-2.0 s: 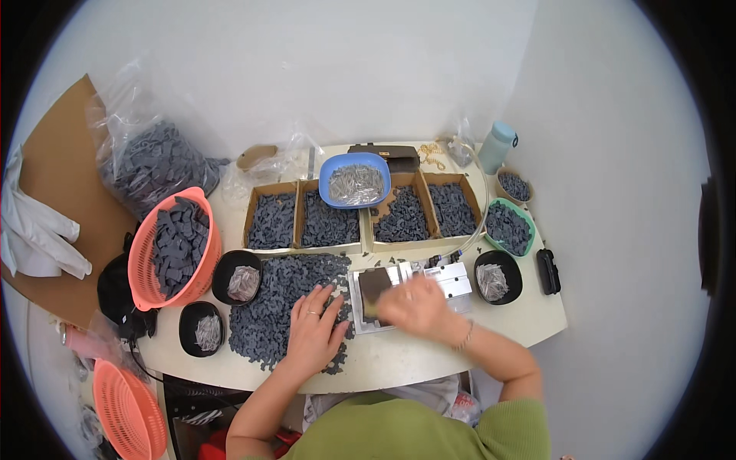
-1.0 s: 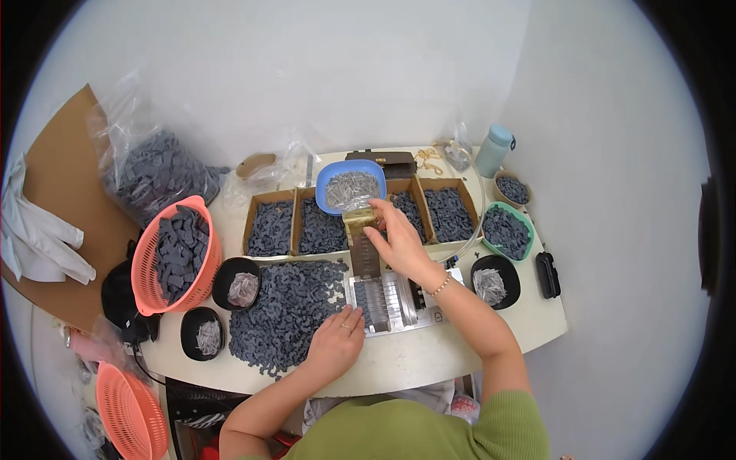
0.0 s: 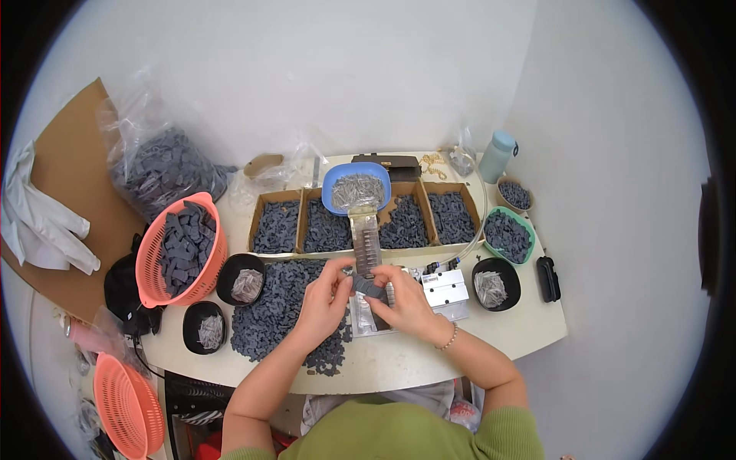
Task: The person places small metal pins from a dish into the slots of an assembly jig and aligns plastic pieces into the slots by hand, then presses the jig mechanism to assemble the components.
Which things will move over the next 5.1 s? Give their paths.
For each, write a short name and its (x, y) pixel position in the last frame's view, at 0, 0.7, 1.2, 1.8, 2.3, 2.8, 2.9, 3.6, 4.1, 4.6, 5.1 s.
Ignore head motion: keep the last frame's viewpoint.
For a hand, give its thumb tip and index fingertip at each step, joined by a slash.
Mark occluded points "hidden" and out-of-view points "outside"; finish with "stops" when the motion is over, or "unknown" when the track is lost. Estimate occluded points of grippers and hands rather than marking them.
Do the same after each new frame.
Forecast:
hinged brown jig lid: (366, 244) (366, 244) (366, 244) (366, 244) (366, 244) (366, 244) (366, 244) (368, 243) (374, 299) (374, 301) (367, 245)
gray plastic link strip: (368, 287) (356, 306) (359, 309) (356, 302) (361, 298) (368, 307) (368, 307) (367, 300) stops
left hand: (350, 282)/(353, 269) (351, 308)/(349, 303) (352, 313)/(351, 309) (352, 305)/(351, 300) (355, 304)/(352, 299) (364, 323)/(357, 316) (366, 324)/(362, 316) (373, 354)/(367, 325) (333, 334)/(327, 310) (339, 335)/(337, 314) (364, 333)/(363, 317)
right hand: (370, 302)/(371, 271) (365, 307)/(365, 301) (364, 312)/(365, 310) (364, 307)/(363, 303) (370, 298)/(368, 289) (363, 293)/(357, 284) (362, 291)/(356, 281) (371, 236)/(373, 211) (381, 354)/(374, 337) (381, 357)/(371, 338) (369, 226)/(369, 203)

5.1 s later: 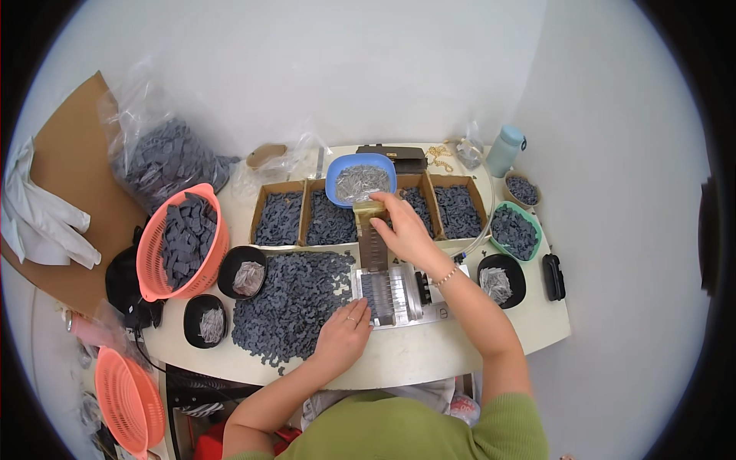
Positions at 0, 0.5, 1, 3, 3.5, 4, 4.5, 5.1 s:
gray plastic link strip: (373, 296) (372, 293) (215, 203) hidden hidden hidden hidden hidden
left hand: (367, 328)/(367, 312) (364, 326)/(363, 322) (208, 207)/(206, 200) (326, 232)/(328, 229) (366, 321)/(373, 310) (332, 292)/(337, 286) (339, 269)/(342, 265) (351, 296)/(348, 293)
right hand: (375, 220)/(376, 196) (449, 209)/(445, 204) (466, 211)/(465, 211) (410, 236)/(405, 233) (401, 226)/(400, 224) (374, 318)/(377, 306) (367, 310)/(368, 301) (365, 286)/(364, 280)

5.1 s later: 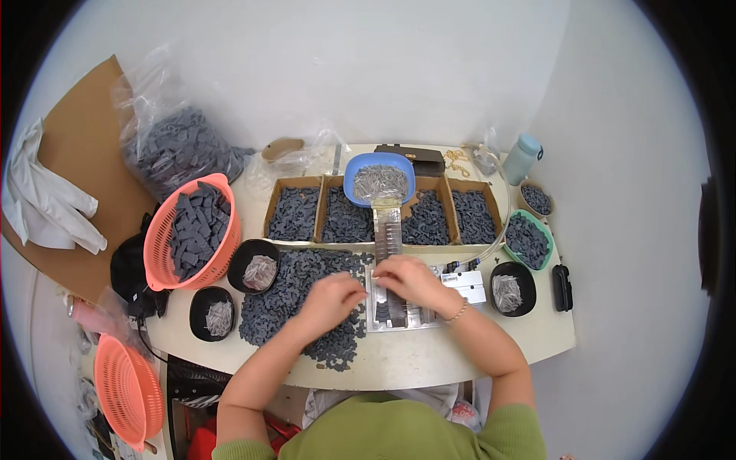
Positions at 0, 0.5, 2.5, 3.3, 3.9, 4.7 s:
left hand: (363, 295)/(360, 292) (376, 318)/(374, 309) (374, 289)/(372, 286) outside/(236, 454) outside (330, 288)/(332, 284)
right hand: (377, 286)/(377, 280) (392, 302)/(389, 295) (398, 289)/(399, 283) (344, 292)/(342, 286) (343, 292)/(343, 284) (384, 279)/(388, 273)

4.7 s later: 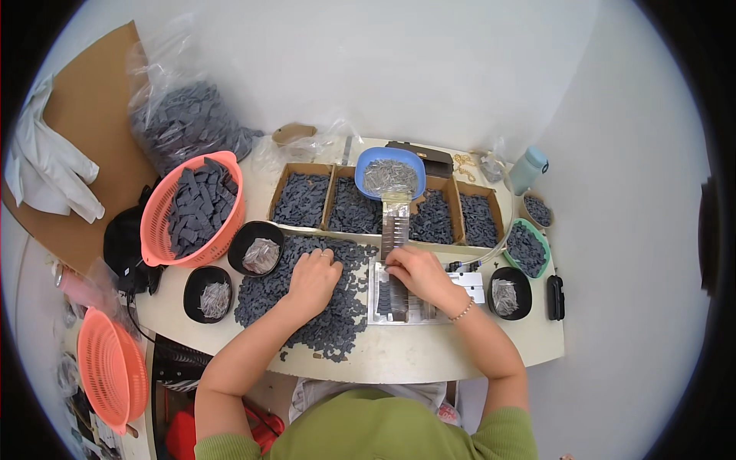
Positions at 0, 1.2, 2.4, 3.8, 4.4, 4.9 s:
left hand: (331, 277)/(334, 273) (358, 297)/(371, 280) (224, 274)/(223, 274) (314, 268)/(308, 242) (253, 252)/(249, 249) (379, 294)/(374, 290)
right hand: (387, 272)/(391, 266) (508, 254)/(511, 250) (498, 285)/(498, 278) (409, 313)/(400, 303) (406, 195)/(404, 193) (408, 187)/(409, 186)

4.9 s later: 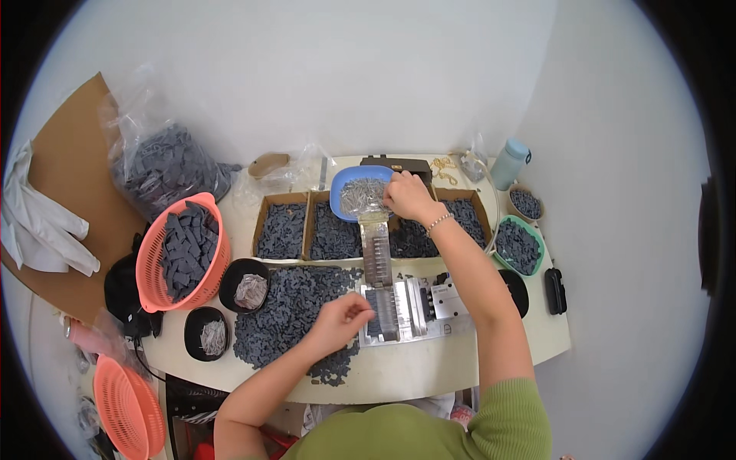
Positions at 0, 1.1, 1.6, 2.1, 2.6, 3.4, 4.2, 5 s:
left hand: (369, 316)/(364, 313) (251, 282)/(249, 279) (378, 338)/(380, 313) (372, 329)/(370, 303) (381, 325)/(377, 299) (380, 329)/(379, 298) (391, 347)/(380, 311) (381, 325)/(378, 297)
right hand: (388, 203)/(389, 201) (390, 294)/(388, 290) (386, 297)/(389, 293) (386, 298)/(383, 292) (374, 204)/(370, 195) (393, 321)/(389, 291) (397, 324)/(388, 296) (401, 325)/(390, 303)

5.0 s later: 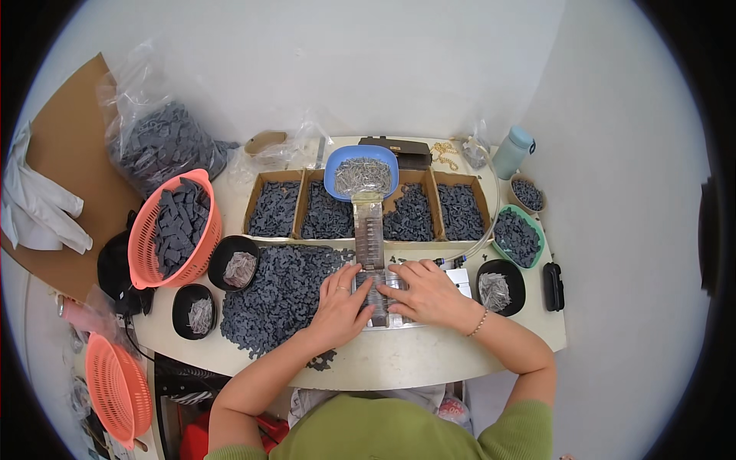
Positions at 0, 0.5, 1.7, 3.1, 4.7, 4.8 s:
hinged brown jig lid: (369, 233) (369, 233) (372, 294) (369, 234) stops
left hand: (371, 309)/(370, 279) (373, 325)/(373, 297) (331, 297)/(327, 271) (355, 304)/(354, 301) (311, 230)/(315, 220) (323, 249)/(326, 240)
right hand: (392, 310)/(382, 286) (401, 280)/(388, 268) (383, 349)/(370, 332) (466, 218)/(461, 216) (401, 292)/(394, 274) (398, 295)/(390, 277)

